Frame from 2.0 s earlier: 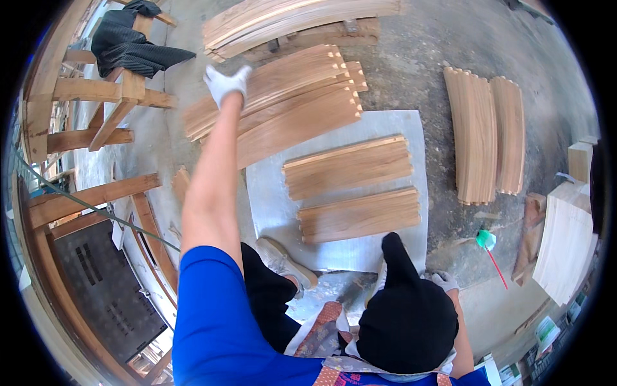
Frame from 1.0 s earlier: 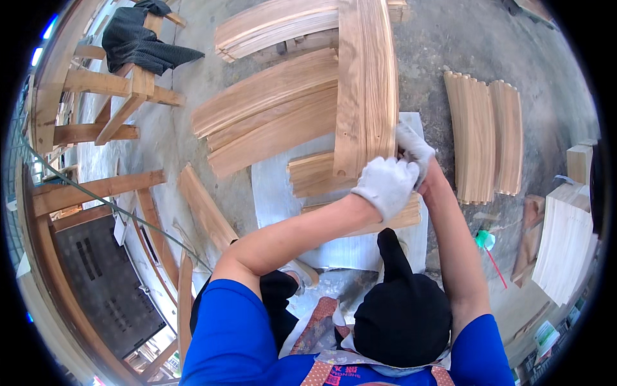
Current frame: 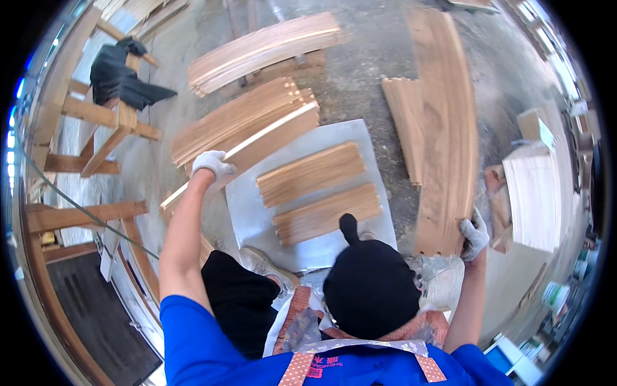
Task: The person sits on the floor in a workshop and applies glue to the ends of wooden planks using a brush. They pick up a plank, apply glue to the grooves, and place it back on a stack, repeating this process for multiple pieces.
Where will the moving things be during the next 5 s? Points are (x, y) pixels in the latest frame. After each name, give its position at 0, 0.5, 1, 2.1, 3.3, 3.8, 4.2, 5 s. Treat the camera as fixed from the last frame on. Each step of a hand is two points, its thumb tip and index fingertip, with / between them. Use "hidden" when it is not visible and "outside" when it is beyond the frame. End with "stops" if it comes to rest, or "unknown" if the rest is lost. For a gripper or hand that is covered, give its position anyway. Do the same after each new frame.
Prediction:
long notched wooden plank: (447, 130) (472, 112) (443, 182) (414, 176) (406, 168) (411, 171) (413, 168) (410, 146)
long notched wooden plank: (249, 154) (450, 116) (488, 185) hidden hidden hidden hidden hidden
red-handled glue brush: hidden hidden hidden (448, 214) (448, 220) (446, 222) (450, 228) (511, 255)
left hand: (234, 170)/(226, 162) (475, 85)/(450, 83) (487, 178)/(479, 166) (441, 161)/(430, 149) (421, 153)/(417, 148) (430, 159)/(424, 151) (432, 160)/(426, 153) (418, 136)/(413, 128)
right hand: (463, 222)/(463, 202) (496, 263)/(496, 229) (488, 266)/(486, 234) (460, 214)/(455, 216) (457, 224)/(456, 222) (456, 227)/(453, 224) (463, 245)/(462, 242) (534, 293)/(534, 286)

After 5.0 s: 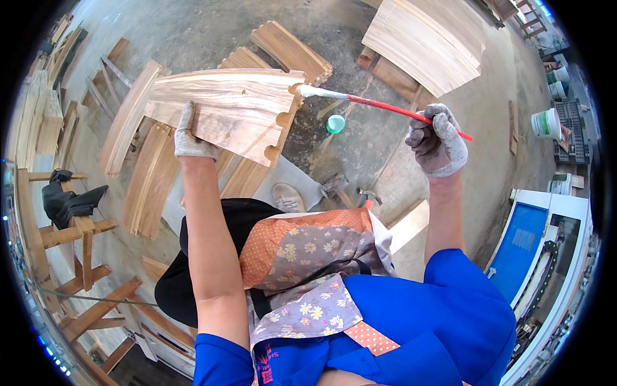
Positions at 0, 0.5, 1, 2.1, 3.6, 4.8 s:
long notched wooden plank: (220, 106) (210, 109) (209, 109) (217, 112) (214, 115) (233, 118)
red-handled glue brush: (388, 107) (392, 121) (399, 115) (384, 155) (372, 174) (334, 92)
left hand: (190, 104)/(198, 98) (182, 106)/(186, 102) (183, 106)/(187, 100) (187, 110)/(190, 102) (188, 110)/(187, 105) (209, 110)/(219, 96)
right hand: (440, 118)/(430, 111) (430, 129)/(420, 120) (442, 124)/(431, 117) (410, 172)/(406, 166) (405, 180)/(398, 180) (320, 135)/(313, 112)

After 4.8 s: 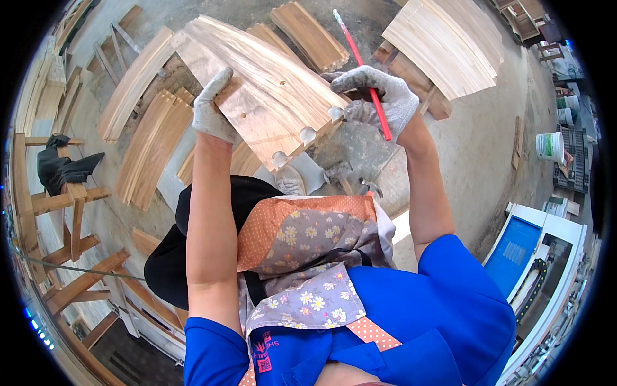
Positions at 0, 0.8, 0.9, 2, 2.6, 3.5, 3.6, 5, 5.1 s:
long notched wooden plank: (253, 85) (234, 75) (232, 77) (206, 81) (212, 74) (213, 59) (207, 59) (220, 57) (219, 57)
long notched wooden plank: hidden hidden hidden (237, 118) (262, 130) (285, 91) (285, 77) (304, 86) (303, 85)
red-handled glue brush: (364, 72) (360, 67) (358, 68) (332, 71) (326, 61) (384, 81) (380, 107) (392, 105) (402, 93)
left hand: (226, 75)/(238, 63) (198, 71)/(218, 57) (199, 69)/(221, 53) (153, 95)/(188, 53) (166, 84)/(200, 48) (193, 76)/(207, 60) (188, 78)/(201, 62) (210, 75)/(217, 66) (211, 75)/(217, 66)
right hand: (344, 113)/(340, 89) (335, 104)/(333, 88) (339, 102)/(336, 87) (315, 95)/(311, 86) (305, 84)/(300, 76) (403, 79)/(387, 79) (393, 100)/(383, 103) (419, 123)/(413, 120) (436, 118)/(427, 112)

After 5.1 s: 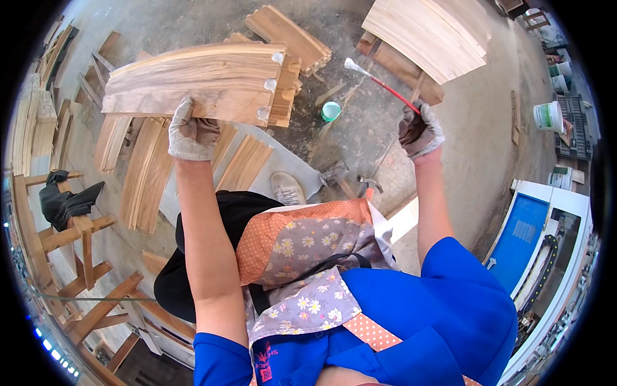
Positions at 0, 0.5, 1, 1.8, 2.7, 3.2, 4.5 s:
long notched wooden plank: (195, 80) (191, 86) (192, 86) (195, 90) (198, 91) (196, 90) (172, 92)
red-handled glue brush: (388, 88) (369, 103) (382, 113) (396, 92) (386, 105) (385, 113) (410, 100)
left hand: (190, 100)/(195, 89) (186, 102)/(192, 95) (189, 102)/(191, 95) (187, 104)/(192, 99) (190, 106)/(195, 96) (188, 104)/(194, 96) (187, 104)/(185, 99)
right hand: (426, 109)/(416, 104) (413, 107)/(398, 103) (416, 116)/(404, 112) (449, 104)/(431, 95) (407, 120)/(401, 102) (436, 130)/(426, 113) (452, 114)/(437, 100)

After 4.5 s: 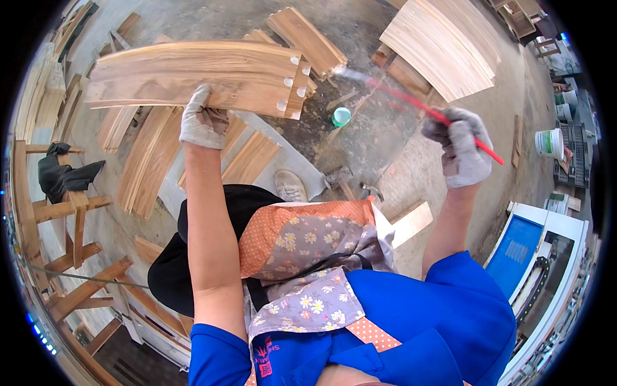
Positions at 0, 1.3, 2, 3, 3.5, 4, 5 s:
long notched wooden plank: (193, 74) (269, 68) (270, 113) (212, 109) (217, 106) (219, 108) (223, 105)
long notched wooden plank: (297, 93) (278, 87) (298, 90) hidden hidden hidden hidden
red-handled glue brush: (424, 107) (336, 52) hidden (364, 123) (360, 126) (362, 125) (385, 108)
left hand: (207, 88)/(204, 83) (231, 78)/(184, 63) (239, 93)/(247, 88) (182, 100)/(186, 97) (188, 97)/(191, 97) stops
right hand: (462, 123)/(448, 109) (328, 83)/(331, 58) (268, 54)/(274, 56) (367, 119)/(364, 119) (367, 122)/(363, 125) (382, 130)/(377, 129) (433, 123)/(420, 113)

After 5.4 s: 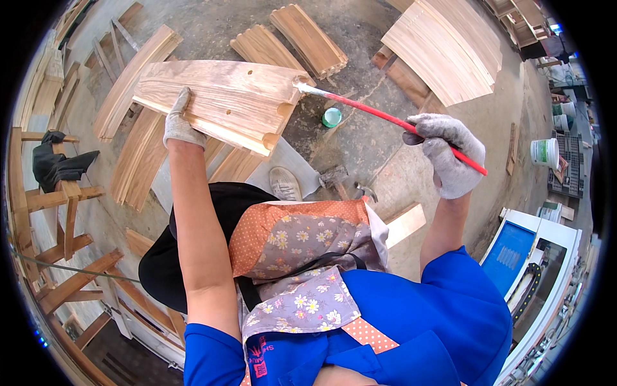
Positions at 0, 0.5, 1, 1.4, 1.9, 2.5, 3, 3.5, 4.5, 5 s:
long notched wooden plank: (220, 97) (221, 98) (220, 98) (218, 100) (221, 99) (219, 98) (219, 98) (216, 99) (227, 100) (242, 101)
red-handled glue brush: (393, 120) (396, 109) (389, 118) (382, 144) (407, 114) (394, 121) (380, 138) (374, 149) (367, 80) (341, 95)
left hand: (188, 90)/(190, 87) (189, 89)/(192, 88) (189, 90)/(192, 89) (189, 91)/(191, 89) (190, 90)/(193, 89) (193, 91)/(195, 91) (189, 92)/(190, 92) (188, 92)/(188, 92) (199, 89)/(209, 82) (224, 91)/(238, 81)
right hand: (428, 138)/(424, 125) (439, 122)/(429, 112) (455, 128)/(437, 121) (415, 161)/(412, 152) (450, 139)/(443, 124) (459, 151)/(444, 133) (437, 154)/(427, 140) (413, 165)/(402, 157) (354, 121)/(350, 87) (343, 185)/(327, 116)

